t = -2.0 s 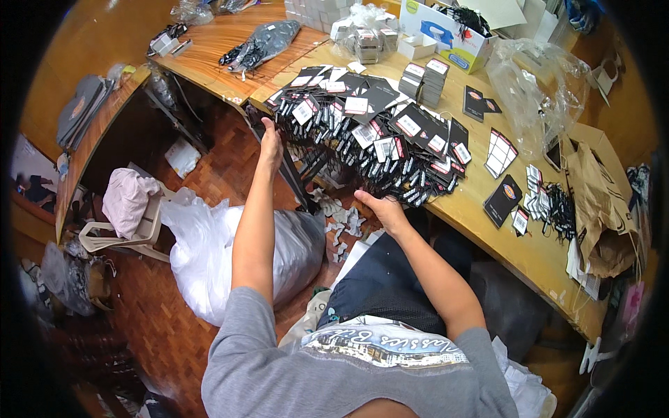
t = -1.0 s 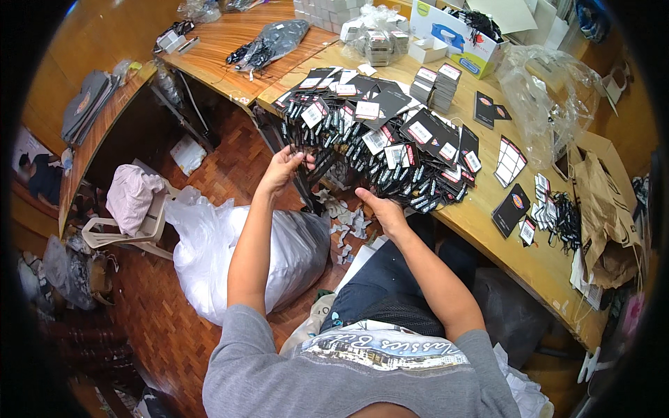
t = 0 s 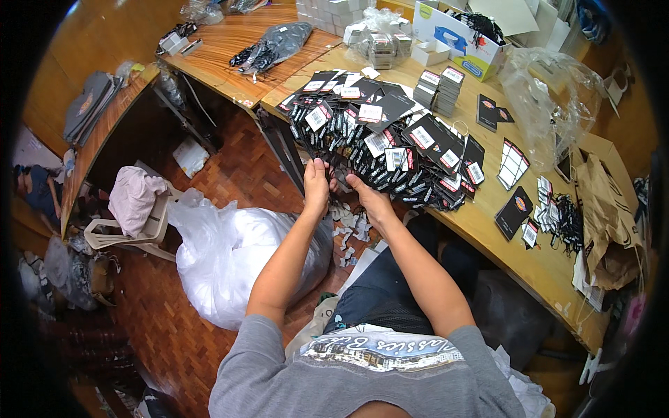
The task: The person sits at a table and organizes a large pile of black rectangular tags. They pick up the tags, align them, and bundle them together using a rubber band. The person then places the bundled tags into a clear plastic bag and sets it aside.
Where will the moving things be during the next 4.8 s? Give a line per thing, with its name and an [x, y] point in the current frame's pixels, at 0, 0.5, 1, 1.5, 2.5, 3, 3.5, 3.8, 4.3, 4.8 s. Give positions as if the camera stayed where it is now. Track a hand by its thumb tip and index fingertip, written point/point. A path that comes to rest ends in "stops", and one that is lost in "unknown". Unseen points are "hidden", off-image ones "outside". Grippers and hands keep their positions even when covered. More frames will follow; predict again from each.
large bunch of black stringed tags: [378, 138] [378, 139] [380, 142] [380, 139] [398, 120] [414, 133] [429, 111] [451, 101] [475, 85] [463, 90]
left hand: [317, 158]/[325, 165] [327, 162]/[333, 169] [338, 180]/[330, 173] [293, 146]/[296, 147] [324, 106]/[315, 117] [363, 147]/[346, 134] [379, 140]/[363, 135] [390, 139]/[363, 129] [414, 172]/[394, 149] [377, 70]/[355, 56]
right hand: [349, 176]/[344, 176] [341, 170]/[334, 173] [334, 158]/[323, 162] [335, 152]/[325, 161] [394, 132]/[391, 143] [439, 161]/[438, 170] [470, 122]/[478, 129] [496, 58]/[506, 62] [507, 15]/[516, 21] [498, 6]/[506, 13]

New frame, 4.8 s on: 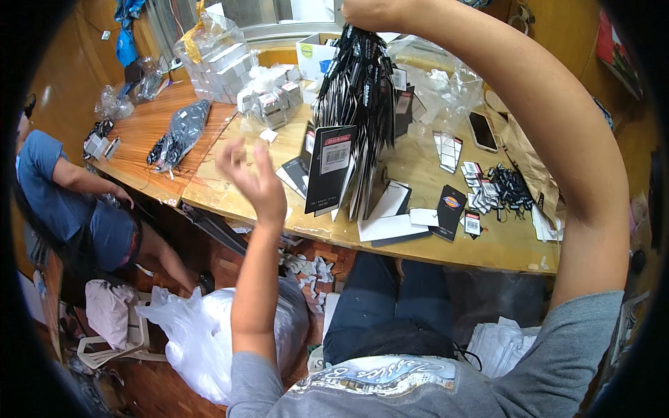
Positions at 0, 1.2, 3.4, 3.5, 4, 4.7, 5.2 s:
large bunch of black stringed tags: [352, 125] [357, 142] [360, 151] [360, 151] [359, 156] [373, 162] [369, 164]
left hand: [261, 146]/[238, 140] [364, 58]/[350, 51] [374, 74]/[373, 79] [371, 71]/[372, 78] [357, 81]/[367, 77] [381, 99]/[382, 96] [372, 100]/[372, 99]
right hand: [363, 24]/[373, 27] [357, 48]/[366, 44] [363, 52]/[366, 48] [361, 50]/[364, 46] [391, 87]/[393, 93] [388, 101]/[374, 60] [389, 92]/[393, 82]

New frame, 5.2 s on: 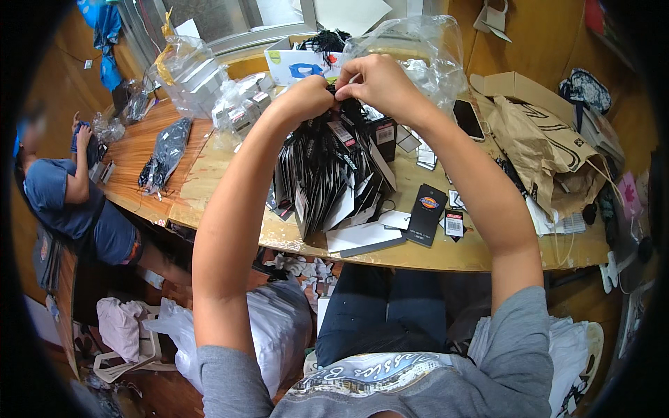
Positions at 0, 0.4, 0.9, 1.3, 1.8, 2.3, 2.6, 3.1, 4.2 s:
large bunch of black stringed tags: [331, 172] [331, 170] [329, 169] [327, 172] [318, 163] [319, 164] [321, 164] [330, 170] [331, 170]
left hand: [330, 105]/[332, 103] [328, 105]/[330, 102] [326, 103]/[332, 103] [334, 101]/[332, 103] [302, 71]/[324, 78] [322, 74]/[329, 80] [324, 72]/[324, 94] [340, 97]/[338, 104] [337, 99]/[333, 115]
right hand: [341, 96]/[345, 84] [381, 86]/[382, 79] [337, 112]/[321, 92] [340, 83]/[339, 78] [313, 60]/[316, 56] [310, 57]/[312, 53] [318, 57]/[314, 53] [337, 106]/[302, 80] [373, 91]/[380, 83]

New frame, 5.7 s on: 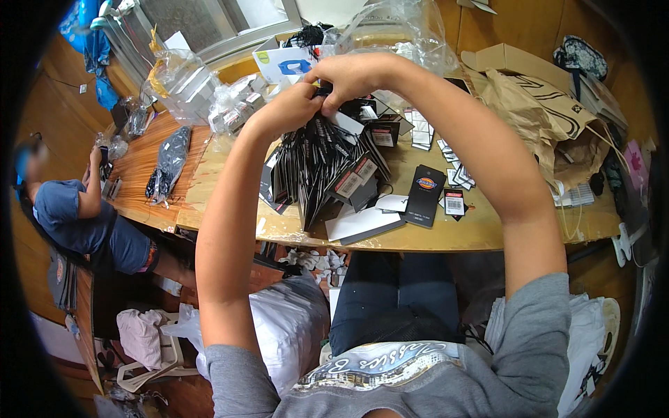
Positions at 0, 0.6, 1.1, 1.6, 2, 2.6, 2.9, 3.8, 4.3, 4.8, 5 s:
large bunch of black stringed tags: [326, 162] [313, 143] [301, 137] [307, 142] [283, 132] [293, 150] [293, 162] [210, 148] [169, 188] [196, 185] [236, 174]
black barcode tag with string: hidden hidden hidden hidden hidden hidden hidden [271, 195] [269, 169] [314, 171] [322, 163]
left hand: [325, 101]/[324, 99] [298, 69]/[298, 75] [285, 36]/[285, 38] [288, 36]/[293, 38] [242, 28]/[251, 35] [260, 69]/[262, 64] [270, 72]/[273, 71] [132, 67]/[141, 66] [97, 115]/[104, 119] [131, 115]/[138, 119] [154, 121]/[162, 124]
right hand: [330, 112]/[305, 95] [282, 52]/[282, 40] [276, 33]/[283, 24] [286, 30]/[291, 21] [316, 90]/[299, 76] [269, 75]/[237, 50] [261, 46]/[257, 32] [336, 100]/[331, 103] [284, 146]/[283, 143] [323, 163]/[312, 155] [328, 136]/[322, 134]

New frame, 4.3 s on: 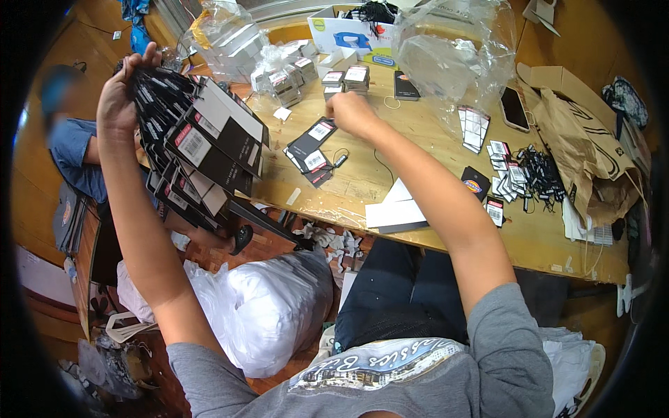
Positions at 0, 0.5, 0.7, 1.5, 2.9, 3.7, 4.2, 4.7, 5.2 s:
large bunch of black stringed tags: [199, 141] [230, 142] [274, 138] [294, 143] [315, 150] [285, 149] [292, 152] stops
black barcode tag with string: [311, 139] [358, 149] [367, 143] [385, 116] hidden hidden hidden hidden hidden
long white and black tag with string: [396, 215] [396, 215] [396, 215] [396, 215] [396, 215] [396, 215] [396, 215] [410, 216] [351, 182]
left hand: [129, 53]/[136, 58] [169, 57]/[177, 62] [193, 69]/[202, 73] [245, 52]/[254, 59] [260, 54]/[269, 59] [196, 37]/[209, 47] [216, 61]/[224, 68] [234, 56]/[231, 70] [248, 49]/[264, 52]
right hand: [330, 117]/[329, 115] [370, 143]/[359, 132] [379, 116]/[372, 113] [303, 31]/[305, 36] [290, 75]/[292, 63] [462, 210]/[460, 195] [445, 182]/[445, 178] [414, 127]/[412, 125] [255, 35]/[253, 19]

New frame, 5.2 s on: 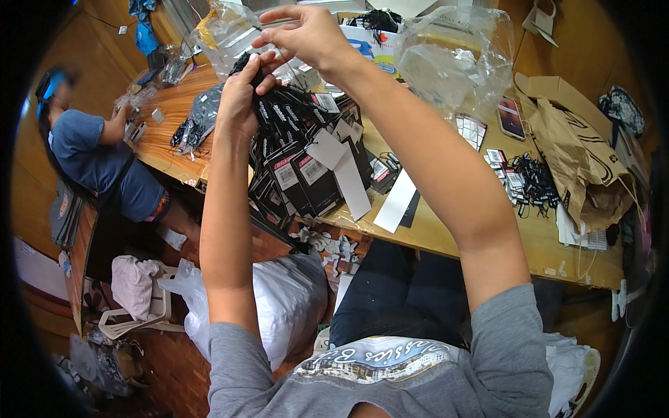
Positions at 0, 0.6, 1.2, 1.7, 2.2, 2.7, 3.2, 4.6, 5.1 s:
large bunch of black stringed tags: [298, 152] [292, 153] [293, 151] [297, 155] [302, 152] [300, 152] [303, 150] [393, 149] [390, 159]
black barcode tag with string: [379, 173] [379, 173] [379, 173] [346, 129] [328, 150] hidden hidden hidden hidden
long white and black tag with string: [352, 183] [329, 149] [329, 147] hidden hidden hidden hidden hidden hidden
left hand: [258, 52]/[272, 55] [228, 64]/[240, 72] [228, 61]/[232, 70] [251, 53]/[262, 61] [262, 56]/[274, 61] [242, 56]/[249, 64] [243, 56]/[252, 66] [390, 38]/[398, 51] [396, 49]/[391, 56]
right hand: [266, 38]/[264, 23] [364, 91]/[361, 94] [376, 138]/[379, 138] [277, 34]/[274, 29] [274, 38]/[277, 35] [394, 159]/[388, 158] [385, 176]/[386, 172] [408, 82]/[399, 70] [390, 61]/[374, 63]

